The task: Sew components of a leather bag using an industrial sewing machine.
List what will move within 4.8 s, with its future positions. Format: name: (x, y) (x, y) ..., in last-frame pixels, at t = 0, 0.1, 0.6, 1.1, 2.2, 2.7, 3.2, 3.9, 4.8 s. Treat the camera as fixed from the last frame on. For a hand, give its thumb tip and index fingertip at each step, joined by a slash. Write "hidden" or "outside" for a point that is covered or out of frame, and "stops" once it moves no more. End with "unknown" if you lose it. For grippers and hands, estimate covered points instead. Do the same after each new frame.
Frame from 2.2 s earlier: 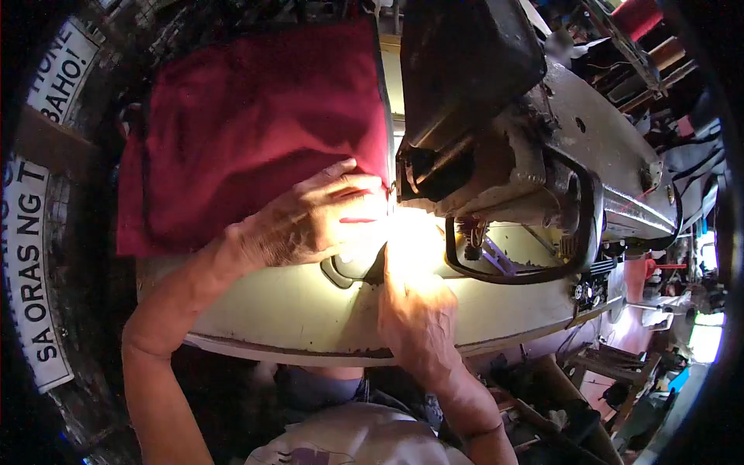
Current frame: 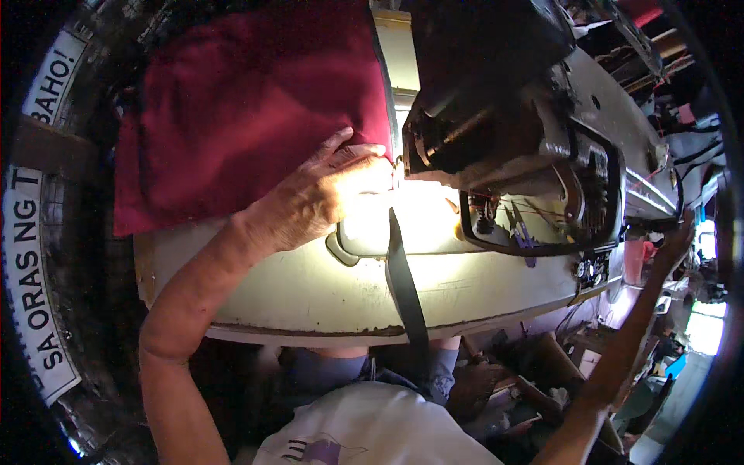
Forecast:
red fabric bag panel: (258, 114) (260, 110) (277, 108) (250, 101) (258, 299) (284, 314) (288, 302) (298, 295) (300, 297)
black binding strip: (406, 285) (406, 285) (406, 285) (406, 285) (404, 320) (407, 219) (409, 255) (411, 303) (411, 303)
purple thread snips: (522, 236) (522, 236) (522, 236) (522, 236) (522, 236) (522, 236) (522, 236) (536, 226) (443, 224)
black sewing machine handwheel: (677, 200) (683, 199) (676, 212) (682, 228) stops
left hand: (363, 205)/(390, 194) (366, 206)/(393, 194) (382, 205)/(411, 189) (188, 189)/(201, 145) (337, 374)/(357, 319) (372, 217)/(385, 205) (373, 223)/(399, 204) (362, 225)/(379, 204) (362, 225)/(388, 202)
right hand: (672, 235)/(684, 223) (695, 214)/(698, 192) (668, 241)/(671, 231) (577, 248)/(582, 223) (406, 229)/(414, 207) (401, 233)/(404, 230) (401, 239)/(405, 217) (527, 221)/(531, 198) (414, 217)/(432, 218)

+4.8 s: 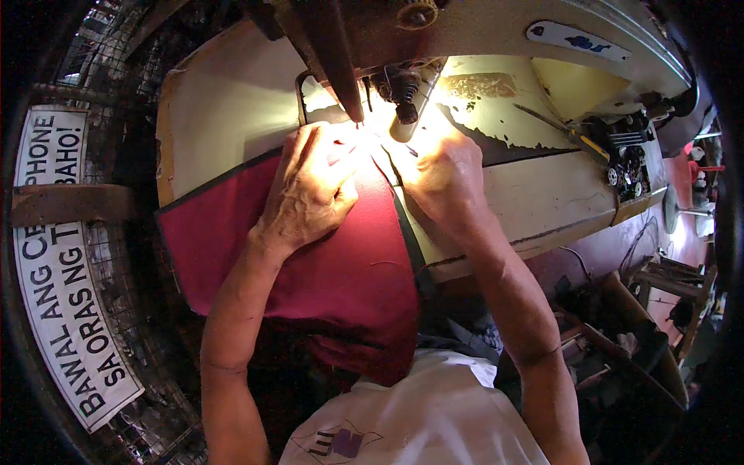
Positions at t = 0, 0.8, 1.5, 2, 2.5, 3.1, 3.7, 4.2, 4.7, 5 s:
red fabric bag panel: (302, 258) (298, 262) (292, 265) (297, 258) (285, 248) (283, 255) (278, 249) (285, 253) (278, 235) (273, 226)
black binding strip: (410, 242) (410, 242) (410, 242) (417, 255) (406, 224) (392, 185) (380, 190) (380, 184) (377, 168) (370, 164)
purple thread snips: (401, 145) (399, 145) (392, 145) (463, 152) stops
left hand: (344, 178)/(361, 149) (345, 178)/(371, 152) (348, 179)/(371, 151) (351, 174)/(369, 150) (356, 172)/(364, 147) (364, 196)/(360, 145) (373, 205)/(372, 166) (371, 199)/(373, 171) (367, 178)/(371, 148) (358, 170)/(364, 150)
right hand: (391, 155)/(411, 152) (400, 165)/(418, 170) (392, 154)/(397, 150) (403, 193)/(404, 165) (391, 190)/(377, 163) (393, 201)/(400, 196) (388, 212)/(388, 192) (394, 225)/(387, 192) (400, 199)/(383, 167) (390, 187)/(374, 156)

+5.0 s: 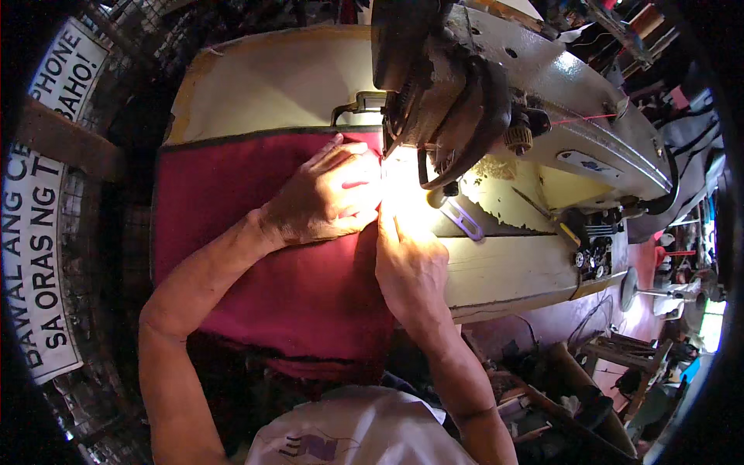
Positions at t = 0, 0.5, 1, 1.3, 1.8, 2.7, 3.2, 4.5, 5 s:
red fabric bag panel: (273, 242) (271, 233) (270, 239) (269, 239) (267, 233) (264, 206) (271, 214) (269, 206) (271, 191)
black binding strip: (380, 209) (401, 226) (387, 237) (382, 232) (385, 228) (389, 214) (386, 238) (382, 223) (381, 204)
left hand: (366, 211)/(378, 195) (366, 237)/(375, 208) (369, 261)/(376, 224) (364, 251)/(377, 217) (371, 252)/(382, 223) (367, 210)/(379, 175) (371, 261)/(376, 218) (372, 242)/(382, 211) (371, 211)/(380, 190)
right hand: (392, 235)/(386, 203) (401, 241)/(409, 225) (388, 252)/(390, 243) (384, 272)/(388, 258) (391, 271)/(390, 242) (383, 232)/(398, 221) (390, 252)/(393, 237) (394, 252)/(386, 221) (390, 228)/(390, 194)

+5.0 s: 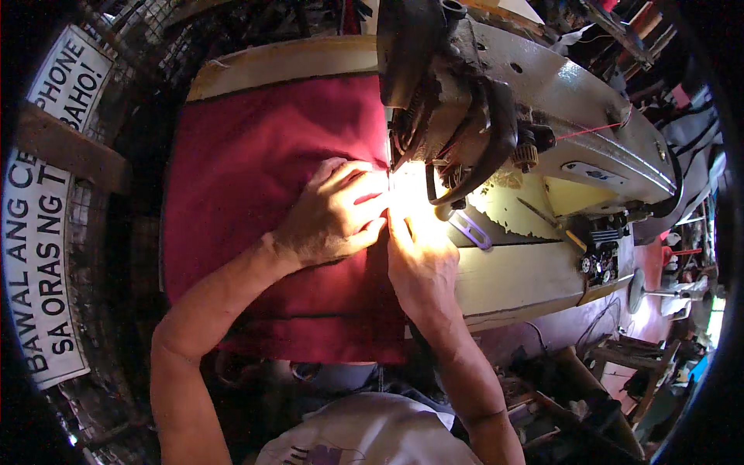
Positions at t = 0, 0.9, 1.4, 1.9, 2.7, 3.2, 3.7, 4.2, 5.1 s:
red fabric bag panel: (279, 203) (273, 216) (281, 215) (273, 208) (274, 190) (271, 186) (279, 187) (274, 182) (276, 162)
black binding strip: (389, 215) (407, 242) (395, 247) (391, 246) (389, 225) (407, 249) (393, 272) (391, 271) (390, 241)
left hand: (380, 222)/(388, 201) (374, 278)/(376, 239) (380, 254)/(387, 220) (382, 254)/(387, 229) (379, 219)/(385, 204) (372, 283)/(381, 255) (384, 294)/(388, 259) (388, 292)/(403, 229) (381, 257)/(393, 211)
right hand: (399, 238)/(398, 205) (410, 254)/(413, 244) (400, 262)/(401, 249) (402, 273)/(395, 251) (398, 250)/(393, 228) (404, 262)/(411, 257) (399, 266)/(400, 252) (400, 279)/(397, 258) (398, 242)/(397, 232)

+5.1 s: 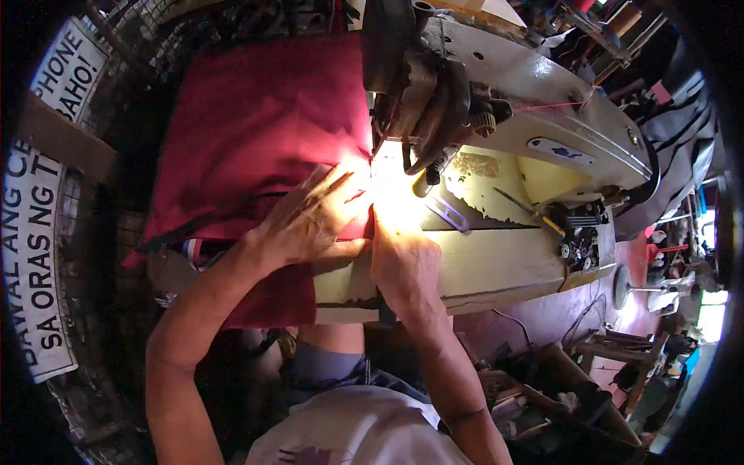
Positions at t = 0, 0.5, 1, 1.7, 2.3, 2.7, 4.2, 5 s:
red fabric bag panel: (265, 151) (264, 150) (267, 152) (270, 150) (271, 151) (265, 152) (268, 127) (271, 136)
black binding strip: (372, 227) (385, 250) (381, 252) (380, 255) (378, 258) (374, 236) (378, 266) (369, 256)
left hand: (363, 242)/(375, 197) (364, 223)/(375, 191) (362, 213)/(375, 193) (360, 236)/(366, 220) (359, 235)/(364, 222) (360, 234)/(376, 218) (355, 212)/(375, 197) (351, 214)/(379, 203)
right hand: (379, 228)/(379, 219) (386, 263)/(403, 235) (379, 266)/(387, 236) (378, 267)/(386, 237) (380, 269)/(383, 240) (379, 273)/(376, 242) (436, 223)/(447, 184) (374, 269)/(379, 242)

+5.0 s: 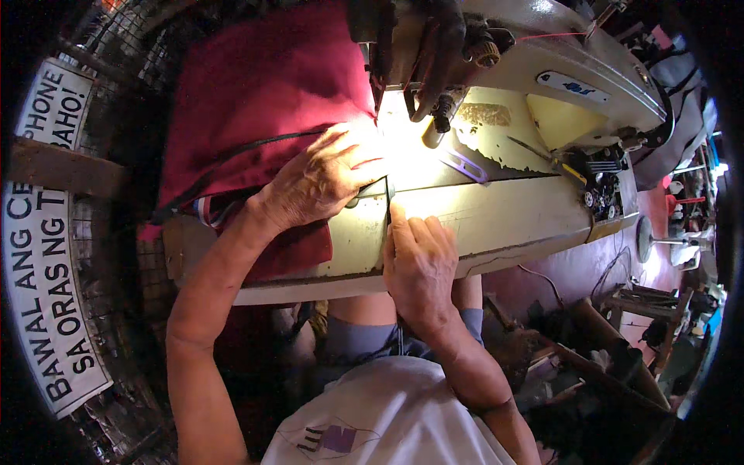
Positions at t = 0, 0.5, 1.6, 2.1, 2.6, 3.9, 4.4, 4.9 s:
red fabric bag panel: (270, 114) (272, 112) (274, 112) (277, 113) hidden (291, 116) (268, 115) (266, 116)
black binding strip: (388, 221) (383, 225) (384, 248) (384, 247) hidden hidden hidden hidden
purple thread snips: (465, 166) (465, 166) (427, 185) (412, 189) (408, 191) (525, 158) stops
left hand: (364, 180)/(392, 165) (370, 189)/(390, 171) (376, 230)/(389, 198) (373, 238)/(391, 202) unknown
right hand: (396, 234)/(397, 206) (394, 235)/(395, 192) (453, 197)/(443, 181) (433, 206)/(417, 181) (426, 208)/(410, 180) (494, 359)/(501, 352) (441, 231)/(432, 206) (412, 201)/(396, 180)

